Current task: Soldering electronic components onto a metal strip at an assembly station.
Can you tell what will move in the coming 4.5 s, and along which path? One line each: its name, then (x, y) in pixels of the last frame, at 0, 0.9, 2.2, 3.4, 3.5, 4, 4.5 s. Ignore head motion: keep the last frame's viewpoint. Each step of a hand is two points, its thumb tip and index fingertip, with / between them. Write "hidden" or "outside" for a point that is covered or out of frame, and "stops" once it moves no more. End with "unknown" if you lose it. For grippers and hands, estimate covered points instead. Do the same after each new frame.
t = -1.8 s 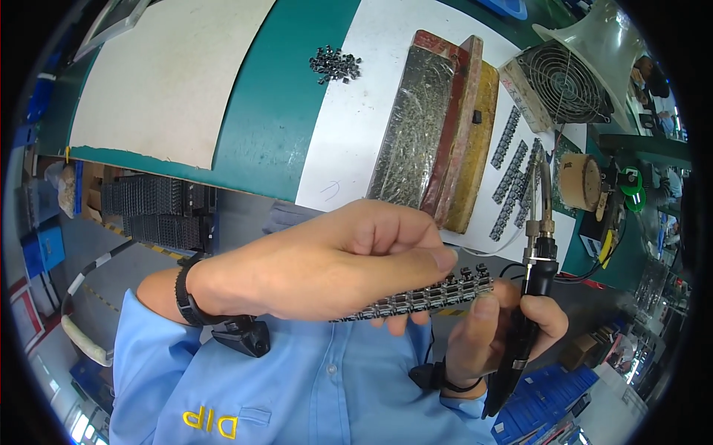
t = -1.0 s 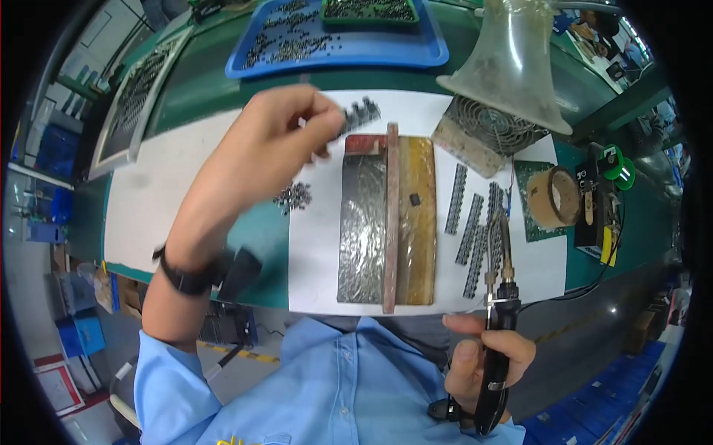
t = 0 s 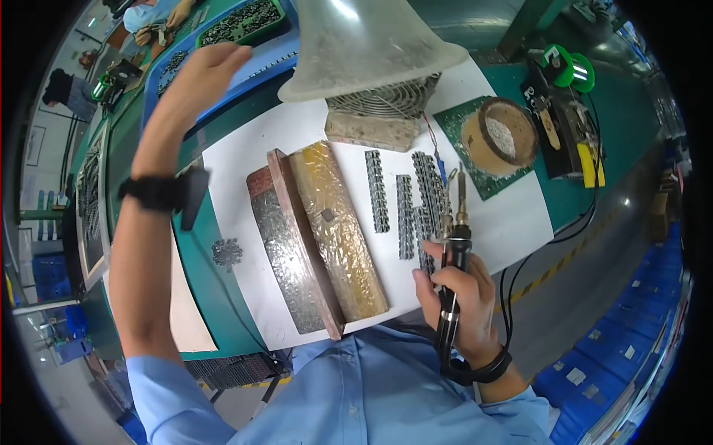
black soldering iron with solder feed tube: (455, 261) (470, 275) (383, 335) (343, 279) (346, 281) (382, 306) (398, 323)
narrow black circuit strip: (424, 240) (407, 232) (291, 272) (292, 257) (290, 270) stops
left hand: (251, 49)/(247, 57) (365, 256)/(371, 251) (271, 255)/(275, 247) (297, 247)/(282, 245) (256, 253)/(245, 242) outside/(100, 442) unknown
right hand: (426, 277)/(449, 271) (426, 277)/(451, 282) (356, 348)/(363, 348) (334, 309)/(324, 301) (332, 313)/(324, 303) (366, 324)/(372, 324) (375, 342)/(387, 338)

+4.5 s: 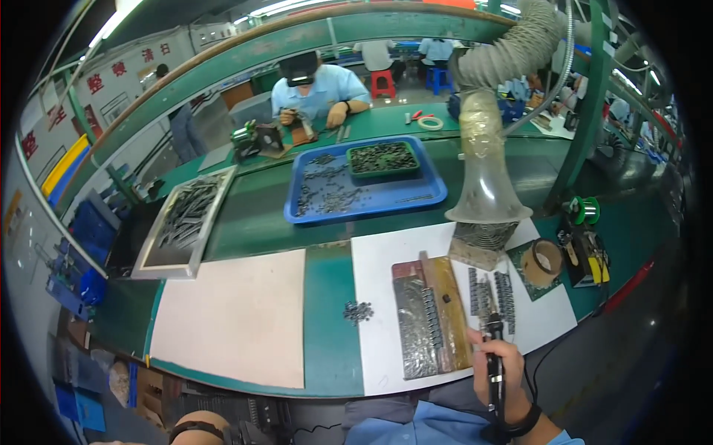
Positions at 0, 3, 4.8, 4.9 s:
black soldering iron with solder feed tube: (494, 337) hidden (457, 316) (456, 317)
left hand: outside/(106, 441) (345, 335)/(337, 331) (416, 351)/(416, 342) (416, 350)/(415, 341)
right hand: (477, 357)/(487, 349) (555, 337)/(548, 316) (429, 351)/(440, 344) (429, 350)/(438, 343)

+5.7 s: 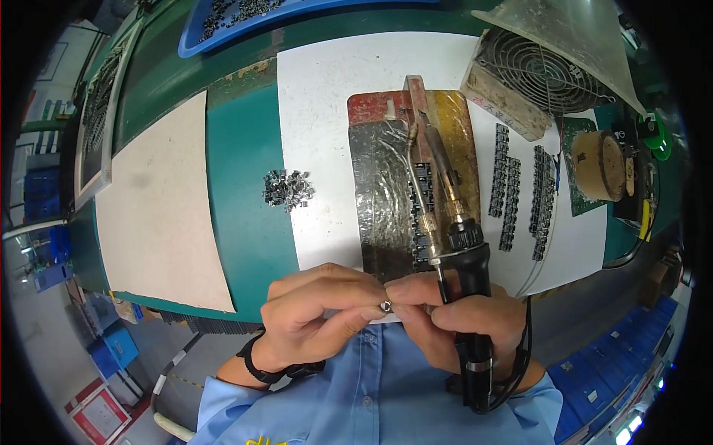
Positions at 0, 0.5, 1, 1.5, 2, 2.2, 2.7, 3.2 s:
black soldering iron with solder feed tube: (469, 261) (463, 258) (460, 261) (459, 262) (456, 262) (454, 261) (477, 271) (482, 202)
tiny black and silver component: (385, 306) (386, 316) (384, 310) (385, 310) (383, 311) (385, 308) (401, 307) (402, 180)
right hand: (428, 332)/(385, 299) (411, 328)/(419, 305) (402, 322)/(425, 315) (402, 321)/(429, 313) (402, 321)/(431, 314) (402, 317)/(429, 314) (414, 328)/(437, 322) (434, 248)/(456, 227)

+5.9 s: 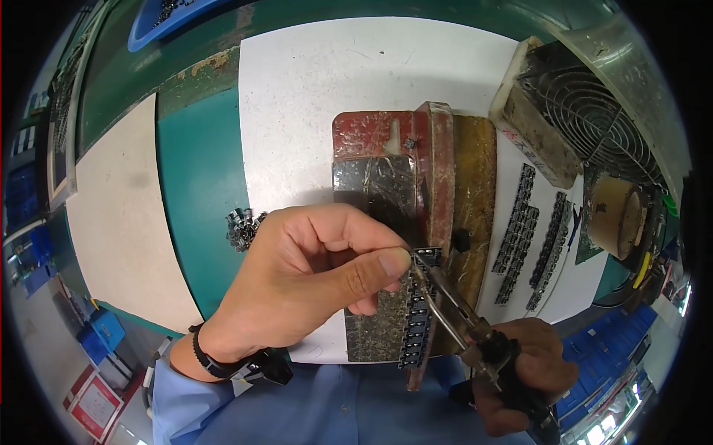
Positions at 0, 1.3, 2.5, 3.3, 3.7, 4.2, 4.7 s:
black soldering iron with solder feed tube: (498, 356) (504, 353) (502, 354) (611, 290) (580, 336) (511, 363) (510, 340)
tiny black and silver component: hidden (413, 253) (411, 256) (398, 255) (414, 257) stops
right hand: (483, 431)/(536, 361) (520, 417)/(561, 338) (524, 379)/(510, 357) (610, 317)/(621, 293) (584, 401)/(607, 334) (496, 442)/(529, 401) (425, 378)/(465, 352)

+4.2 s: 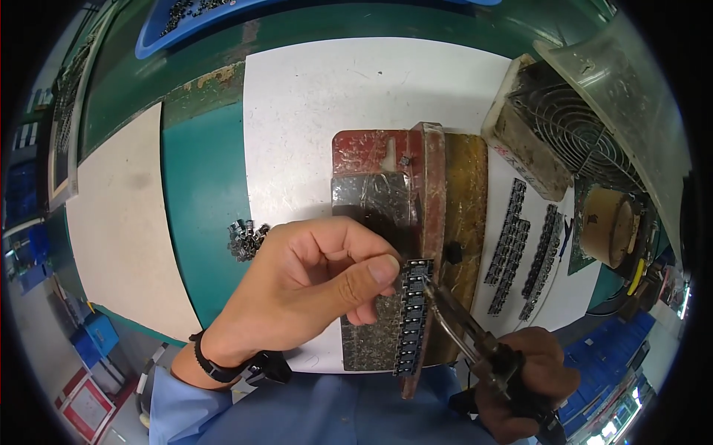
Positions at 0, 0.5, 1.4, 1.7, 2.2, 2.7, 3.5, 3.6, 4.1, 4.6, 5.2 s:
black soldering iron with solder feed tube: (504, 367) (502, 345) (501, 377) (500, 384) (483, 344) (454, 343) (448, 323) (451, 325) (466, 340) (464, 334) (461, 342)
tiny black and silver component: hidden hidden hidden (276, 266) (382, 328) (374, 351) (368, 341) (368, 349) (372, 369) stops
left hand: (388, 264)/(387, 266) (390, 263)/(391, 266) (276, 285)/(269, 269) (278, 281)/(271, 270) (366, 323)/(366, 340) (360, 342)/(368, 344) (355, 341)/(360, 337) (354, 349)/(360, 345) (360, 361)/(363, 353) stops
right hand: (491, 444)/(523, 403) (419, 384)/(458, 356) (461, 426)/(497, 385) (454, 428)/(491, 396) (387, 360)/(461, 380) (380, 357)/(423, 381) (390, 358)/(402, 352) (393, 369)/(405, 366) (406, 379)/(427, 357) (411, 381)/(420, 362) (400, 373)/(405, 351)

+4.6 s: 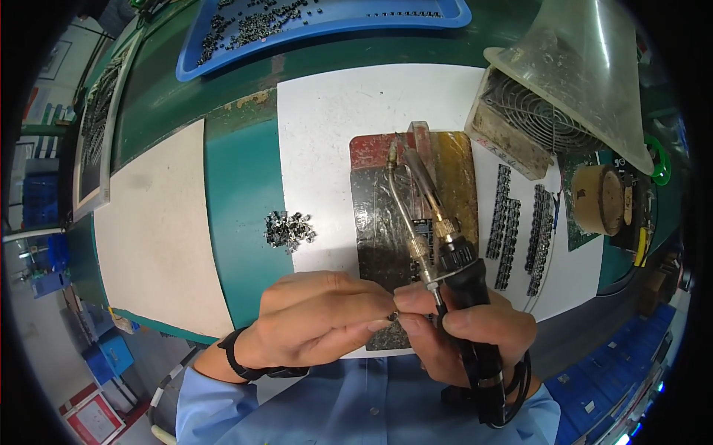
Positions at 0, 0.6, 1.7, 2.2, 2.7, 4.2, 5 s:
black soldering iron with solder feed tube: (463, 275) (462, 280) (457, 284) (460, 285) (460, 283) (502, 268) (478, 276)
tiny black and silver component: (393, 317) (389, 316) (394, 321) (394, 319) (394, 315) (407, 240) (410, 240)
left hand: (378, 318)/(384, 302) (378, 318)/(381, 302) (382, 324)/(385, 313) (383, 321)/(386, 309) (384, 317)/(386, 306) (397, 242)/(394, 248) (399, 246)/(397, 249)
right hand: (426, 332)/(428, 295) (413, 318)/(414, 284) (408, 339)/(411, 327) (421, 331)/(430, 320) (423, 326)/(435, 313) (476, 348)/(509, 259) (529, 308)/(480, 270)

